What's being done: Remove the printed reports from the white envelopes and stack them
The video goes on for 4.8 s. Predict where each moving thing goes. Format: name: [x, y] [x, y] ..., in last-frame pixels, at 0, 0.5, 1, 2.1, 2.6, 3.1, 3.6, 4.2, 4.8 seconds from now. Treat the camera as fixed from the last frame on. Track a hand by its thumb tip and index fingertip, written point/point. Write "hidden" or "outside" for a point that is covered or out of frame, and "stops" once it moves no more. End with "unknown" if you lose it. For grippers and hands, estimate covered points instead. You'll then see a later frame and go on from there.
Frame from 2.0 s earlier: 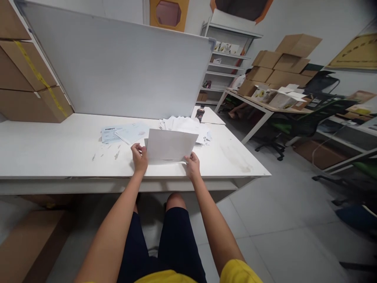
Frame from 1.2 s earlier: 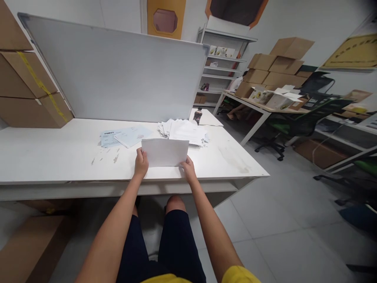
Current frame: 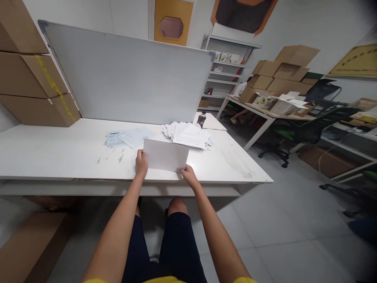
blank white papers: [166, 156] [168, 156] [168, 156] [187, 172] [186, 171] [183, 172] [178, 174] [180, 172] [194, 142]
left hand: [144, 153]/[145, 155] [145, 152]/[147, 154] [145, 152]/[147, 155] [164, 163]/[165, 158] [164, 161]/[166, 158] [165, 161]/[166, 158] [164, 161]/[167, 156] [165, 162]/[167, 156] [164, 162]/[160, 162]
right hand: [178, 168]/[178, 169] [182, 165]/[180, 166] [181, 167]/[181, 169] [202, 180]/[201, 177] [201, 179]/[201, 177] [198, 178]/[198, 177] [195, 179]/[194, 177] [196, 178]/[195, 176] [207, 149]/[208, 147]

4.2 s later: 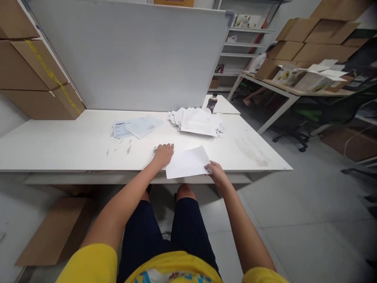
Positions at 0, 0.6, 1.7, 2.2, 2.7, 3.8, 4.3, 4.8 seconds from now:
blank white papers: [188, 163] [203, 130] [200, 124] stops
light blue papers with red stamp: [144, 126] [144, 126] [143, 127] [155, 130] [156, 131] [156, 132] [160, 133] [160, 130]
left hand: [172, 153]/[175, 146] [172, 153]/[168, 153] [144, 137]/[134, 131] [148, 140]/[150, 137] [148, 141]/[150, 142] [149, 139]/[147, 136] [142, 136]/[139, 125] [140, 134]/[140, 133]
right hand: [205, 168]/[204, 166] [218, 137]/[218, 135] [189, 140]/[192, 137] [189, 140]/[192, 137] [188, 140]/[191, 137] [171, 140]/[165, 138] [174, 134]/[173, 128] [174, 134]/[172, 133]

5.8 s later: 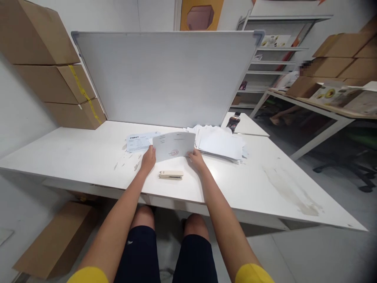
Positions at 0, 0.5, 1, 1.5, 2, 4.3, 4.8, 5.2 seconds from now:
light blue papers with red stamp: [174, 146] [215, 181] [211, 195] [210, 197] [227, 146] [217, 141] stops
white printed papers: hidden [166, 144] [166, 144] [166, 144] [166, 144] [156, 147] [154, 145] [187, 199]
cream stapler: [171, 175] [175, 175] [179, 171] [178, 174] [180, 174] hidden hidden hidden
left hand: [155, 147]/[157, 149] [172, 166]/[175, 161] [180, 175]/[188, 171] [181, 177]/[188, 173] [183, 178]/[189, 169] unknown
right hand: [188, 150]/[187, 148] [226, 197]/[226, 193] [231, 210]/[228, 202] [232, 204]/[229, 201] [244, 160]/[241, 158] [164, 149]/[165, 151] [175, 151]/[171, 150] [212, 199]/[203, 190]

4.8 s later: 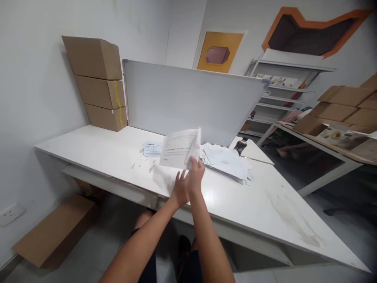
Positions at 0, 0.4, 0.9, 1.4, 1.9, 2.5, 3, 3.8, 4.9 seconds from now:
white printed papers: [180, 149] [200, 197] [205, 180] [206, 179] [217, 192] [220, 203] [215, 201] [218, 203] [220, 208]
cream stapler: hidden hidden hidden hidden [185, 179] [188, 178] [190, 182] [193, 181] [189, 179]
right hand: [193, 158]/[188, 157] [219, 204]/[211, 196] [215, 191]/[212, 189] [219, 193]/[216, 189] [236, 206]/[234, 205] [242, 218]/[240, 216] [240, 212]/[238, 203] [205, 188]/[197, 185] [230, 231]/[218, 205]

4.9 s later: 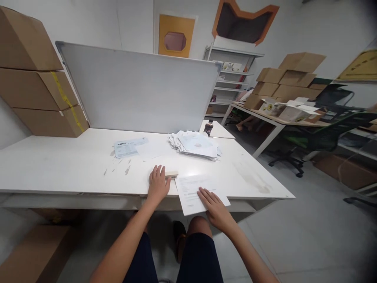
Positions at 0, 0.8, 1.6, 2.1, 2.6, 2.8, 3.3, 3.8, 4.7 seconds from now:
white printed papers: [200, 193] [191, 146] [199, 145] stops
light blue PONY report with white sheets: [130, 147] [130, 147] [131, 153] [128, 148] [177, 173] [192, 193] [215, 196] [176, 212] [176, 178]
cream stapler: [168, 175] [170, 179] [174, 183] [172, 181] [168, 177] [166, 176] [166, 176] [166, 176] hidden
left hand: [169, 178]/[166, 167] [171, 184]/[168, 172] [174, 187]/[169, 175] [172, 188]/[169, 175] unknown
right hand: [213, 210]/[199, 191] [191, 149]/[192, 146] [126, 157]/[134, 150] [135, 150]/[137, 145] [191, 181]/[186, 175] [204, 201]/[200, 194] [226, 214]/[226, 200] [170, 231]/[171, 211] [193, 184]/[190, 178]

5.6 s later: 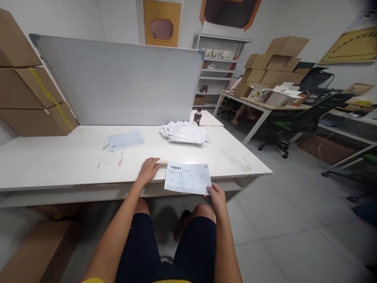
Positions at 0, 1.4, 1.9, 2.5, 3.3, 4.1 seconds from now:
light blue PONY report with white sheets: [188, 178] [184, 175] [184, 174] [179, 173] [183, 127] [184, 133]
cream stapler: [159, 164] [163, 163] [164, 164] [161, 163] [159, 166] [167, 164]
left hand: [159, 165]/[160, 160] [163, 171]/[163, 158] [164, 171]/[163, 158] [162, 170]/[162, 158] [160, 172]/[162, 161] [167, 168]/[167, 158]
right hand: [207, 186]/[205, 183] [174, 168]/[166, 164] [175, 167]/[166, 164] [191, 182]/[178, 175] [187, 137]/[186, 134] [131, 145]/[136, 144]

